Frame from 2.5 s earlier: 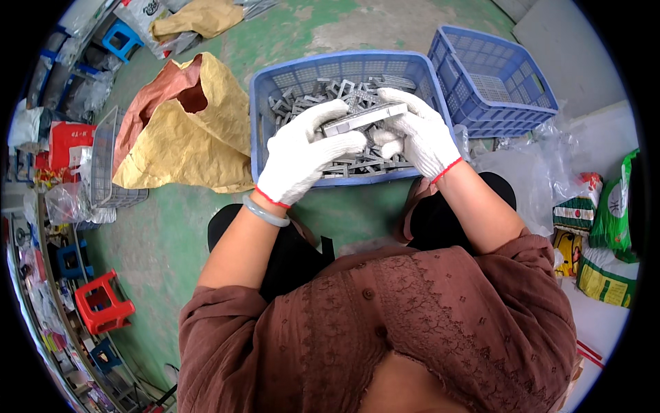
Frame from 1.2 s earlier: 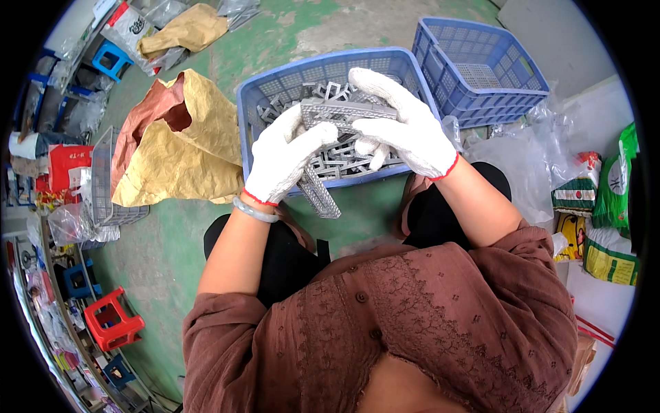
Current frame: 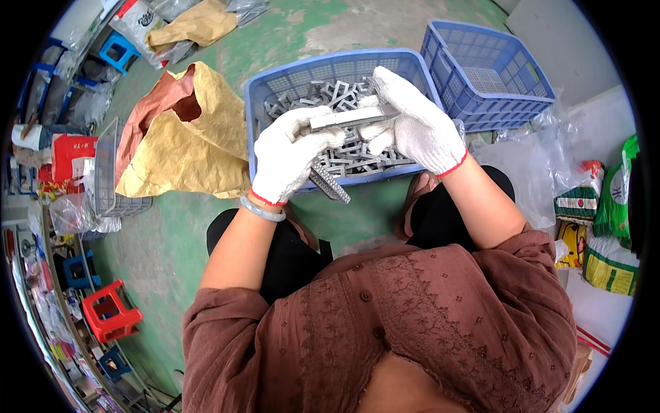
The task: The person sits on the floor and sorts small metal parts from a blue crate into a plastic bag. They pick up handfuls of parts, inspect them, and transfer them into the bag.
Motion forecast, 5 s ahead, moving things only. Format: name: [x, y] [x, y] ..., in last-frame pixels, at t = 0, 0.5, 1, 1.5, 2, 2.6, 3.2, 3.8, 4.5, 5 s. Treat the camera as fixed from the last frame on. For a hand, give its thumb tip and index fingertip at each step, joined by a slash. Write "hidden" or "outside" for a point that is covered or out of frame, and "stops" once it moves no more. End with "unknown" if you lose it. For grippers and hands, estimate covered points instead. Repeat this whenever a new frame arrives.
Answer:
gray rectangular metal frame: [353, 118] [352, 119] [352, 119] [352, 115] [355, 117] [360, 120] [358, 123] [347, 128] [343, 97] [386, 68]
gray rectangular metal frame: [324, 180] [323, 183] [327, 182] [325, 182] [325, 184] [329, 177] [330, 179] [327, 176] [321, 193] [326, 189]
left hand: [330, 136]/[326, 114] [337, 134]/[329, 114] [339, 137]/[330, 111] [334, 133]/[332, 112] [336, 132]/[331, 115] [348, 151]/[327, 94] [343, 149]/[318, 93] [326, 128]/[323, 103] [337, 136]/[330, 133] [346, 137]/[344, 133]
right hand: [389, 96]/[371, 75] [385, 91]/[371, 84] [390, 95]/[382, 65] [389, 93]/[380, 67] [392, 88]/[370, 75] [389, 119]/[386, 62] [385, 131]/[373, 72] [357, 141]/[343, 125] [365, 101]/[339, 116] [409, 79]/[386, 87]

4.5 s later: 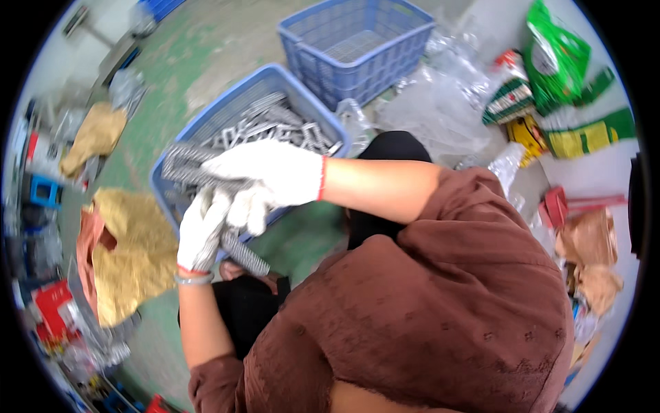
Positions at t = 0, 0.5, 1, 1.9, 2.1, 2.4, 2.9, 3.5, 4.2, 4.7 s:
gray rectangular metal frame: [201, 167] [215, 122] [455, 97] hidden hidden hidden hidden hidden hidden hidden
gray rectangular metal frame: [239, 251] [242, 245] [235, 241] [232, 235] [239, 239] [231, 260] [237, 257] [236, 252] [208, 243] [76, 240]
gray rectangular metal frame: hidden [233, 194] [204, 182] [176, 186] [186, 181] [201, 181] [205, 181] [214, 185] [186, 191] [72, 235]
left hand: [223, 197]/[222, 194] [232, 193]/[233, 186] [197, 184]/[207, 170] [179, 193]/[185, 167] [188, 190]/[199, 170] [167, 191]/[212, 180] [202, 201]/[211, 182] [209, 205]/[206, 175] [159, 209]/[163, 195] [54, 232]/[56, 229]
right hand: [219, 159]/[208, 185] [233, 122]/[232, 133] [447, 98]/[459, 97] [201, 204]/[206, 190] [216, 174]/[202, 155] [232, 165]/[202, 151] [234, 169]/[206, 126] [238, 167]/[210, 152] [234, 200]/[218, 176] [238, 194]/[228, 176]

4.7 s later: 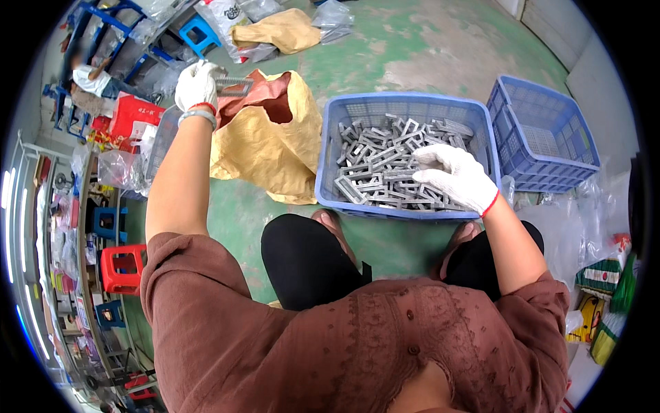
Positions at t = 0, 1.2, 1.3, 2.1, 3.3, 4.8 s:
small stack of gray metal frames: hidden hidden hidden hidden [395, 137] [410, 154]
left hand: [214, 64]/[217, 65] [372, 154]/[366, 143] [372, 154]/[367, 143] [380, 165]/[379, 153] [382, 160]/[363, 132] [391, 153]/[391, 125]
right hand: [419, 178]/[418, 159] [422, 182]/[417, 176] [419, 182]/[415, 177] [419, 161]/[424, 158] [414, 152]/[408, 131] [459, 118]/[416, 139]

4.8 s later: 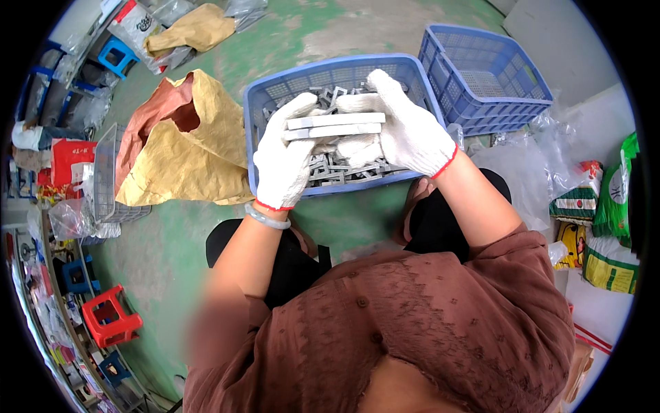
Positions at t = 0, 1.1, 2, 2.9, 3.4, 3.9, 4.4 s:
small stack of gray metal frames: [334, 126] [334, 124] [338, 122] [344, 119] [343, 126] [352, 125] [342, 124]
left hand: [312, 130]/[307, 100] [320, 136]/[316, 113] [330, 144]/[302, 91] [320, 147]/[301, 91] [321, 145]/[312, 101] [318, 147]/[328, 113] [318, 124]/[325, 114]
right hand: [382, 74]/[339, 108] [368, 90]/[339, 109] [369, 137]/[354, 78] [379, 130]/[362, 76] [378, 138]/[362, 81] [376, 121]/[363, 84] [363, 128]/[355, 90]

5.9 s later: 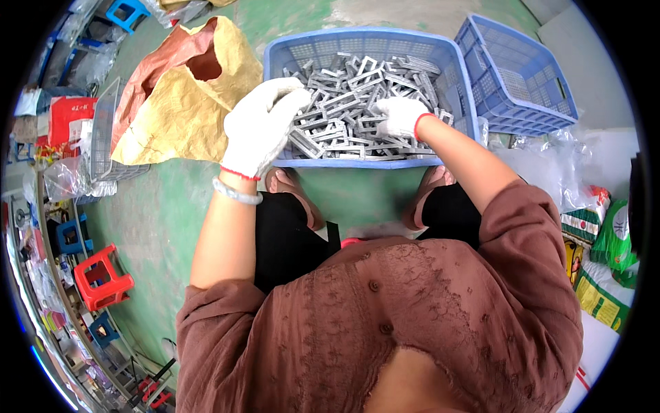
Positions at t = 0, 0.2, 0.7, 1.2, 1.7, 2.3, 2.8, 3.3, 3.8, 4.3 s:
handful of gray metal frames: hidden hidden hidden hidden hidden hidden hidden [338, 94] [374, 68] [437, 102]
left hand: [305, 100]/[300, 90] [302, 99]/[297, 92] [294, 100]/[293, 91] [289, 101]/[289, 93] [293, 103]/[293, 92] [297, 104]/[295, 95] [306, 106]/[304, 97] [304, 108]/[299, 103] [343, 58]/[362, 71] [375, 45]/[398, 58]
right hand: [379, 130]/[376, 113] [342, 143]/[344, 132] [300, 154]/[310, 145] [298, 143]/[301, 137] [311, 122]/[306, 109] [321, 108]/[322, 97] [353, 112]/[333, 101] [335, 102]/[336, 99] [376, 74]/[347, 72] [428, 91]/[406, 85]

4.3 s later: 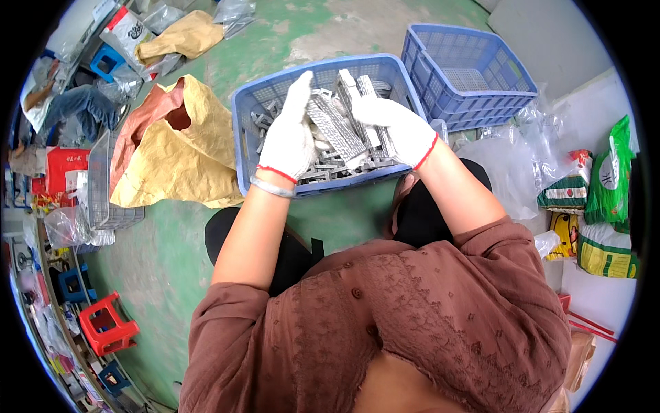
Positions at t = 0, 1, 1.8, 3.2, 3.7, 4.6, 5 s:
handful of gray metal frames: [367, 114] [382, 95] [384, 92] [379, 107] [380, 104] [391, 94] [384, 117]
gray rectangular metal frame: [335, 129] [326, 101] [323, 111] [305, 154] [308, 159] [315, 165] [315, 157]
gray rectangular metal frame: hidden hidden hidden [322, 116] [322, 109] [328, 102] [320, 116]
left hand: [303, 80]/[326, 85] [295, 112]/[300, 88] [318, 124]/[279, 80] [298, 114]/[295, 98] [303, 118]/[298, 104] [312, 123]/[310, 98] [272, 98]/[309, 95]
right hand: [355, 106]/[339, 106] [374, 85]/[354, 85] [370, 99]/[355, 70] [364, 95]/[347, 99] [366, 96]/[343, 96] [369, 104]/[362, 59] [369, 114]/[342, 76]

